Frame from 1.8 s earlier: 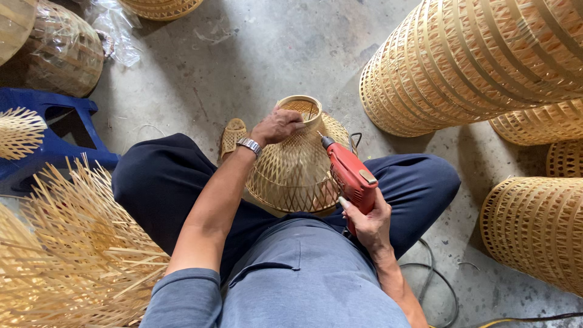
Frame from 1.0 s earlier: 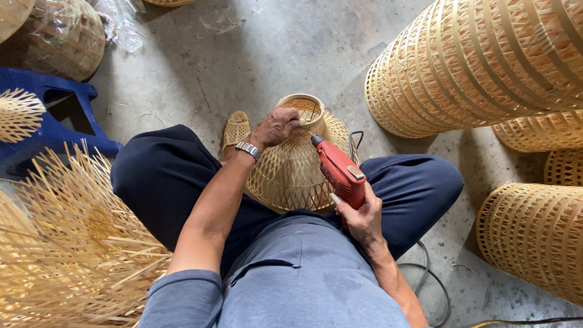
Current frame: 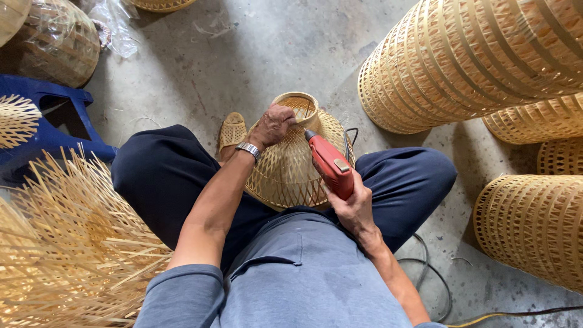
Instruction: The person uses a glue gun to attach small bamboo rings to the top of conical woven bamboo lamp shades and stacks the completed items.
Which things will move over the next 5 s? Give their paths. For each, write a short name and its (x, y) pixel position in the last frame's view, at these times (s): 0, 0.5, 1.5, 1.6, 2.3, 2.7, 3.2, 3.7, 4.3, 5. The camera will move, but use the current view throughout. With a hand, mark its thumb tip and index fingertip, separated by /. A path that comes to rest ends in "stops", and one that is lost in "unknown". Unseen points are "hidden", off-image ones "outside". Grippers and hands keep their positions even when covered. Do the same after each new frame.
red electric drill: (332, 167) (337, 166) (345, 168) (350, 170) (405, 181) (402, 189) (404, 194) (408, 189) (345, 173) (334, 167)
conical woven bamboo lamp shade: (291, 157) (292, 155) (292, 157) (291, 158) (305, 24) (347, 35) (368, 53) (306, 65) (298, 132) (292, 151)
left hand: (295, 120)/(290, 121) (295, 119)/(290, 121) (295, 138)/(287, 127) (293, 137)/(287, 126) (294, 104)/(297, 107) (305, 151)/(303, 145) (321, 177)/(299, 180) (292, 102)/(291, 107) (280, 121)/(272, 111) (290, 135)/(284, 125)
right hand: (326, 186)/(341, 163) (332, 190)/(343, 165) (337, 192)/(348, 171) (342, 194)/(353, 174) (393, 201)/(398, 186) (393, 206)/(398, 192) (391, 203)/(393, 190) (396, 210)/(402, 194) (338, 201)/(348, 181) (329, 191)/(337, 171)

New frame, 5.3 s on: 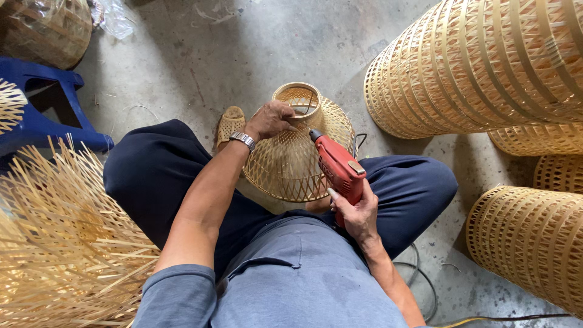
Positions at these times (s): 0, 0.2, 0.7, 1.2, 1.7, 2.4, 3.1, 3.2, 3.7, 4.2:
red electric drill: (341, 169) (342, 168) (341, 169) (341, 169) (334, 167) (354, 174) (347, 169) stops
right hand: (333, 192)/(342, 175) (334, 192)/(342, 176) (333, 193)/(342, 176) (333, 193)/(341, 179) (328, 189)/(342, 166) (346, 197)/(353, 183) (339, 193)/(345, 178) (339, 192)/(345, 176) (338, 192)/(345, 176) (334, 189)/(344, 172)

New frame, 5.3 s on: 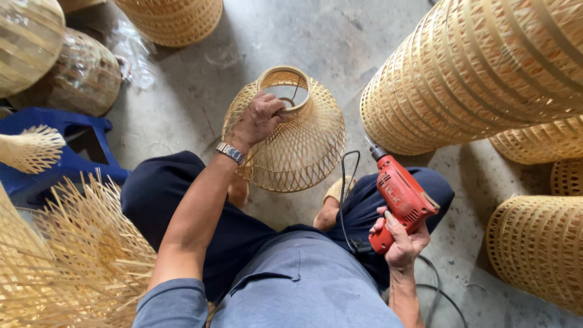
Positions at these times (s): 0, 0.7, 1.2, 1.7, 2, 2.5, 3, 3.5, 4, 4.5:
red electric drill: (402, 195) (399, 198) (400, 205) (407, 204) (409, 202) (406, 203) (403, 196) (399, 190) (384, 186) (341, 179)
conical woven bamboo lamp shade: (287, 132) (287, 97) outside outside (365, 15) (300, 114) (288, 147) (287, 143) (299, 147) (293, 160)
left hand: (286, 119)/(283, 110) (298, 71)/(295, 60) outside outside outside (295, 101)/(291, 108) (282, 142)/(280, 143) (322, 157)/(306, 149) (292, 133)/(290, 126) (283, 147)/(282, 142)
right hand: (391, 215)/(398, 200) (391, 217)/(396, 204) (390, 219)/(391, 211) (397, 219)/(398, 208) (399, 217)/(402, 206) (396, 222)/(400, 210) (393, 216)/(401, 199) (388, 211)/(396, 194) (374, 209)/(378, 196) (337, 204)/(346, 180)

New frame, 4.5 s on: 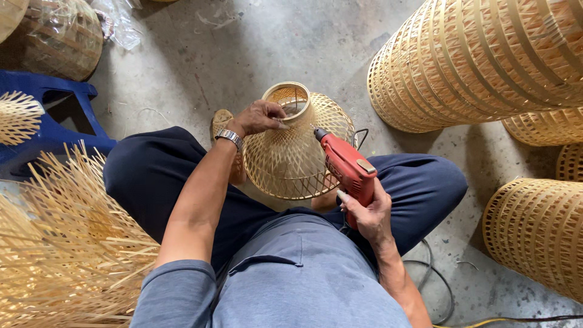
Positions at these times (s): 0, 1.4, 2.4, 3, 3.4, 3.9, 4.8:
red electric drill: (349, 169) (335, 170) (344, 170) (340, 166) (334, 163) (364, 170) (410, 197)
conical woven bamboo lamp shade: (295, 143) (294, 154) (294, 153) (294, 152) (292, 151) (295, 150) outside
left hand: (286, 128)/(284, 123) (295, 120)/(287, 121) (290, 115)/(285, 115) (291, 117)/(286, 116) (290, 117)/(284, 117) (294, 125)/(285, 118) outside
right hand: (343, 195)/(353, 170) (329, 196)/(341, 170) (336, 195)/(346, 174) (333, 190)/(341, 170) (329, 186)/(341, 163) (354, 196)/(369, 172) (398, 217)/(397, 206)

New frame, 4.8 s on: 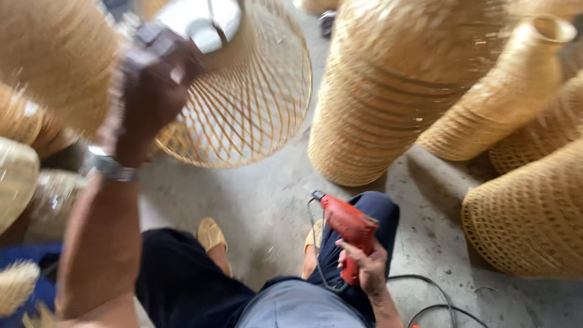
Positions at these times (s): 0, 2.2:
red electric drill: (350, 224) (339, 212)
right hand: (347, 246)/(344, 236) (336, 232)/(339, 213)

